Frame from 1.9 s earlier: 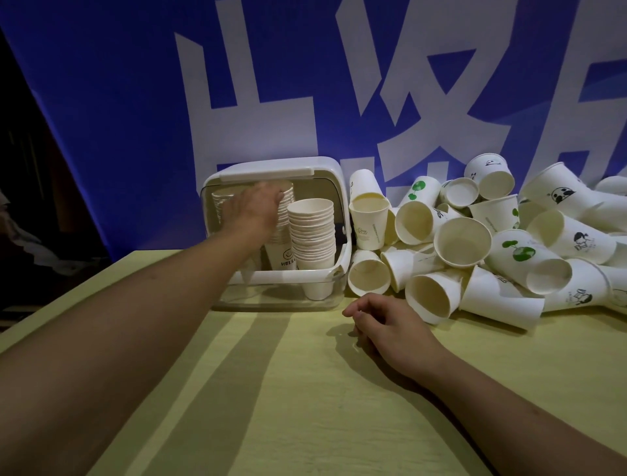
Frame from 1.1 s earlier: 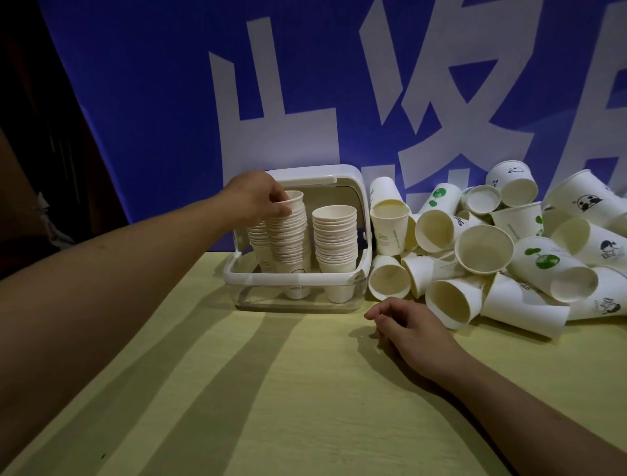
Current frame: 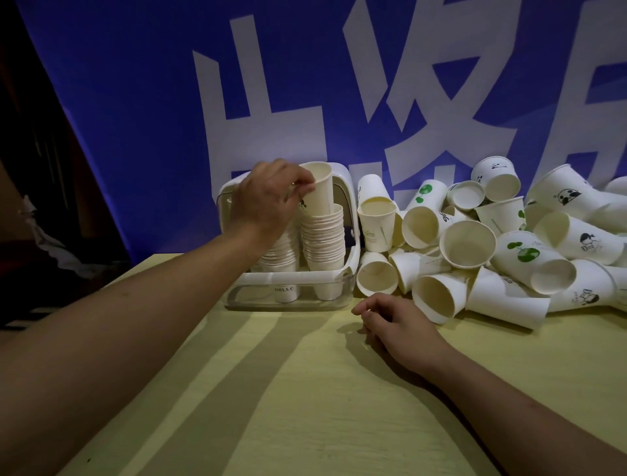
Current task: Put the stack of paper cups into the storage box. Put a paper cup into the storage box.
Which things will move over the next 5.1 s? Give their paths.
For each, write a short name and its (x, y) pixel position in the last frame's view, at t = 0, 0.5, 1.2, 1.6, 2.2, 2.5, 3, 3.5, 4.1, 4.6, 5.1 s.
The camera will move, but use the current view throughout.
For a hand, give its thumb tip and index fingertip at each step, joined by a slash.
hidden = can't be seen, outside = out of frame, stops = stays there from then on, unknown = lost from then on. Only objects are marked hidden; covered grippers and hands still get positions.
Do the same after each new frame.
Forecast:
stack of paper cups with HELLO smiley: (282, 261) (282, 261) (283, 234) stops
white paper cup with small black print: (315, 188) (324, 208) hidden hidden hidden hidden hidden hidden hidden hidden hidden
paper cup with green print: (467, 243) (467, 243) (467, 243) (467, 243) (467, 243) (467, 243) (467, 243) (467, 243) (463, 244) (403, 276) (307, 171)
left hand: (307, 183)/(303, 178) (308, 204)/(303, 180) (292, 218)/(257, 212) (294, 214)/(263, 206) (285, 216)/(261, 215) (294, 218)/(262, 216) (350, 221)/(300, 201) (336, 226)/(286, 208) (412, 301)/(404, 278) (415, 298)/(384, 241) (320, 170)/(273, 148)
right hand: (365, 309)/(354, 312) (362, 311)/(352, 312) (363, 310)/(352, 313) (364, 310)/(352, 313) (363, 309)/(351, 313) (362, 310)/(350, 312) (380, 299)/(366, 299) (400, 283)/(387, 282) (447, 266)/(475, 217) (397, 270)/(406, 236) (381, 293)/(370, 289)

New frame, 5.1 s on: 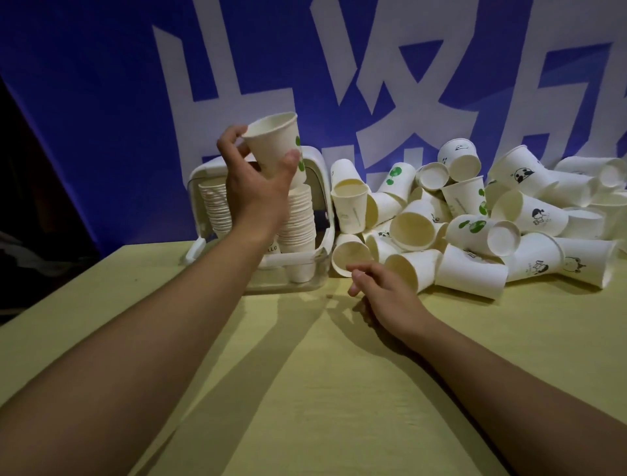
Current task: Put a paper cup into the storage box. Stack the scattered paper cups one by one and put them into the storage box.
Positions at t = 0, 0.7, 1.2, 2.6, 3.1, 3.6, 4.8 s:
stack of paper cups with black print: (297, 233) (297, 229) (297, 214) (304, 220) stops
paper cup with green print: (277, 152) (293, 191) hidden hidden hidden hidden hidden
paper cup with green globe print: (482, 236) (482, 236) (482, 236) (470, 235) (393, 252) (383, 298) (370, 289)
plain white paper cup: (471, 273) (471, 273) (471, 273) (471, 273) (471, 273) (451, 270) (374, 253)
white paper cup with black lettering: (413, 270) (413, 270) (413, 270) (413, 270) (413, 270) (413, 270) (418, 286)
left hand: (290, 151)/(241, 129) (307, 214)/(274, 185) (316, 202)/(275, 196) (423, 315)/(426, 297) (400, 274)/(355, 221) (407, 291)/(385, 238) (383, 271)/(360, 237)
right hand: (353, 270)/(343, 267) (352, 276)/(343, 271) (352, 278)/(341, 274) (464, 244)/(478, 214) (395, 267)/(420, 241) (440, 278)/(445, 243) (423, 272)/(406, 246)

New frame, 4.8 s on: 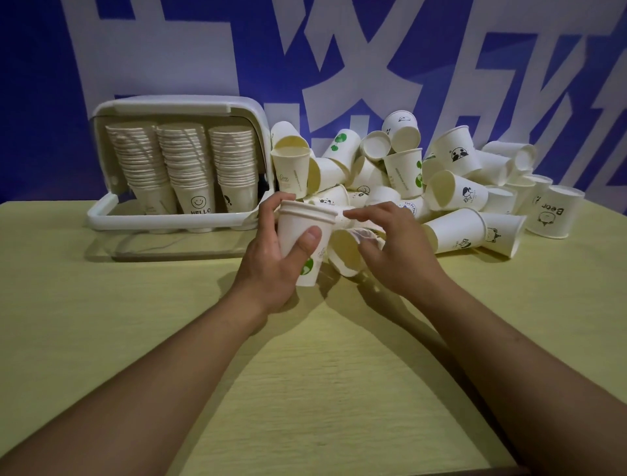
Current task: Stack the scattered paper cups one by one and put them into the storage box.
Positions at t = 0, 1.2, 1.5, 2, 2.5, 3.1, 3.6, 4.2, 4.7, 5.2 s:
paper cup with green globe print: (303, 247) (329, 280) (311, 257) (321, 271) (327, 279) (314, 266) (324, 273) (324, 275) (331, 285) (323, 272)
white paper cup with black lettering: (355, 250) (357, 207) (321, 208) hidden hidden hidden hidden hidden hidden hidden
white paper cup with faint print: (383, 198) (383, 198) (383, 198) (383, 233) (349, 200) (327, 214) hidden hidden hidden hidden
paper cup with cartoon girl: (455, 231) (455, 231) (455, 231) (455, 231) (455, 231) (455, 231) (445, 235) (429, 224) (367, 200) (333, 211)
left hand: (319, 230)/(297, 194) (353, 273)/(331, 196) (328, 241)/(305, 191) (339, 257)/(325, 210) (349, 268)/(325, 204) (337, 251)/(310, 185) (344, 261)/(329, 200) (344, 262)/(330, 199) (355, 276)/(341, 200) (345, 255)/(309, 182)
right hand: (360, 236)/(345, 209) (369, 195)/(383, 166) (352, 216)/(347, 205) (370, 220)/(391, 226) (356, 219)/(380, 193) (355, 218)/(348, 221) (451, 245)/(439, 209) (405, 241)/(424, 205) (375, 212)/(406, 176) (357, 209)/(349, 194)

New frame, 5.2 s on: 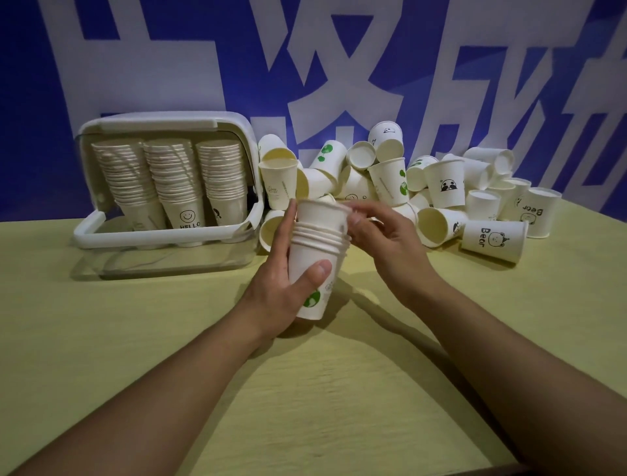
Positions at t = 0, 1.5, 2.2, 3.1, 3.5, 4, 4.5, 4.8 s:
paper cup with green globe print: (313, 281) (326, 289) (336, 300) (307, 270) (317, 279) (322, 283) (334, 292) (318, 272)
paper cup with bear print: (494, 240) (480, 254) (376, 188) (326, 210) hidden hidden hidden hidden
paper cup with cartoon girl: (442, 226) (442, 226) (442, 226) (437, 230) (436, 231) (422, 234) (358, 210) (335, 209)
left hand: (334, 263)/(297, 193) (348, 281)/(332, 211) (356, 291)/(342, 217) (328, 257)/(295, 191) (339, 266)/(310, 198) (342, 272)/(317, 203) (356, 286)/(328, 203) (338, 264)/(297, 188)
right hand: (345, 217)/(336, 203) (452, 253)/(467, 228) (381, 203)/(406, 180) (410, 223)/(407, 191) (447, 247)/(438, 197) (401, 246)/(421, 209) (381, 191)/(369, 178) (382, 200)/(382, 181)

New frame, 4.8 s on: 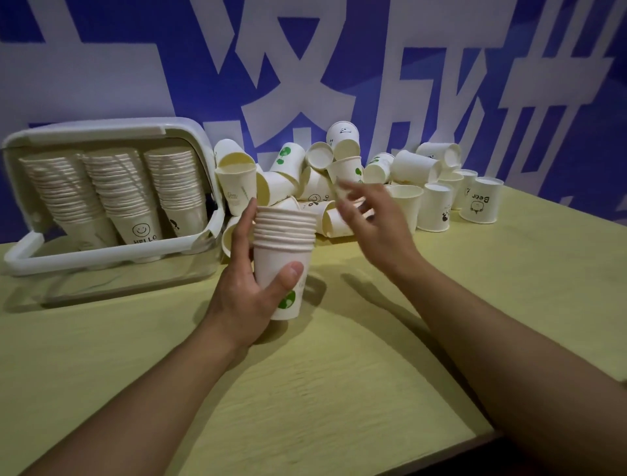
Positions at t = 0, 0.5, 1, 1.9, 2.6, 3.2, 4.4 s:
paper cup with green globe print: (281, 277) (288, 281) (294, 285) (262, 280) (279, 295) (287, 301) (277, 288)
paper cup with panda print: (405, 205) (400, 209) (389, 174) (234, 220) hidden hidden hidden
paper cup with blue logo: (338, 222) (338, 222) (338, 222) (338, 222) (333, 224) (267, 209) (273, 217)
right hand: (341, 198)/(340, 180) (389, 213)/(430, 185) (380, 170)/(419, 147) (311, 222)/(310, 199) (327, 234)/(337, 197) (311, 198)/(324, 186) (339, 179)/(373, 145)

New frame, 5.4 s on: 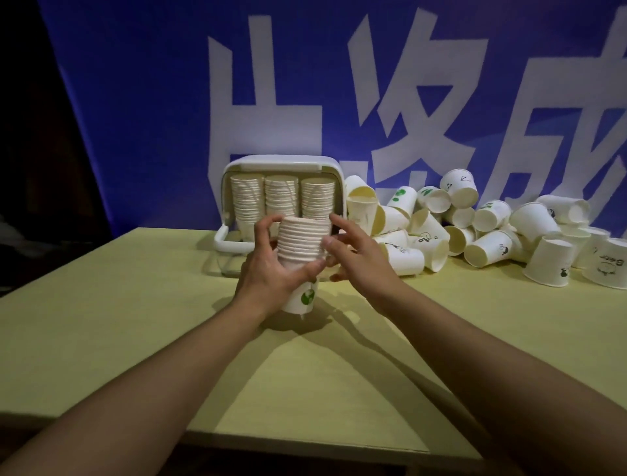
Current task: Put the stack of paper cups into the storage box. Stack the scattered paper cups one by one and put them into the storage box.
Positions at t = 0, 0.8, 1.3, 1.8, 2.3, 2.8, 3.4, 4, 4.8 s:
paper cup with green globe print: (300, 275) (245, 223) (247, 241) stops
paper cup with cartoon girl: (403, 260) (403, 260) (403, 260) (403, 260) (403, 260) (398, 274) (380, 260) (396, 262) (414, 274)
white paper cup with black doodle: (430, 252) (430, 252) (430, 252) (430, 252) (430, 252) (430, 252) (430, 252) (446, 246) (414, 257)
left hand: (322, 262)/(285, 214) (264, 220)/(224, 194) (260, 234)/(226, 209) (262, 218)/(229, 195) (378, 261)/(376, 255) (377, 270)/(377, 257) (379, 255)/(350, 229) (395, 263)/(375, 230) (417, 271)/(410, 233)
right hand: (327, 235)/(328, 212) (302, 277)/(291, 272) (300, 280)/(289, 276) (308, 270)/(295, 266) (396, 247)/(390, 235) (382, 285)/(388, 247) (422, 252)/(428, 230) (432, 251)/(454, 226) (410, 248)/(390, 242)

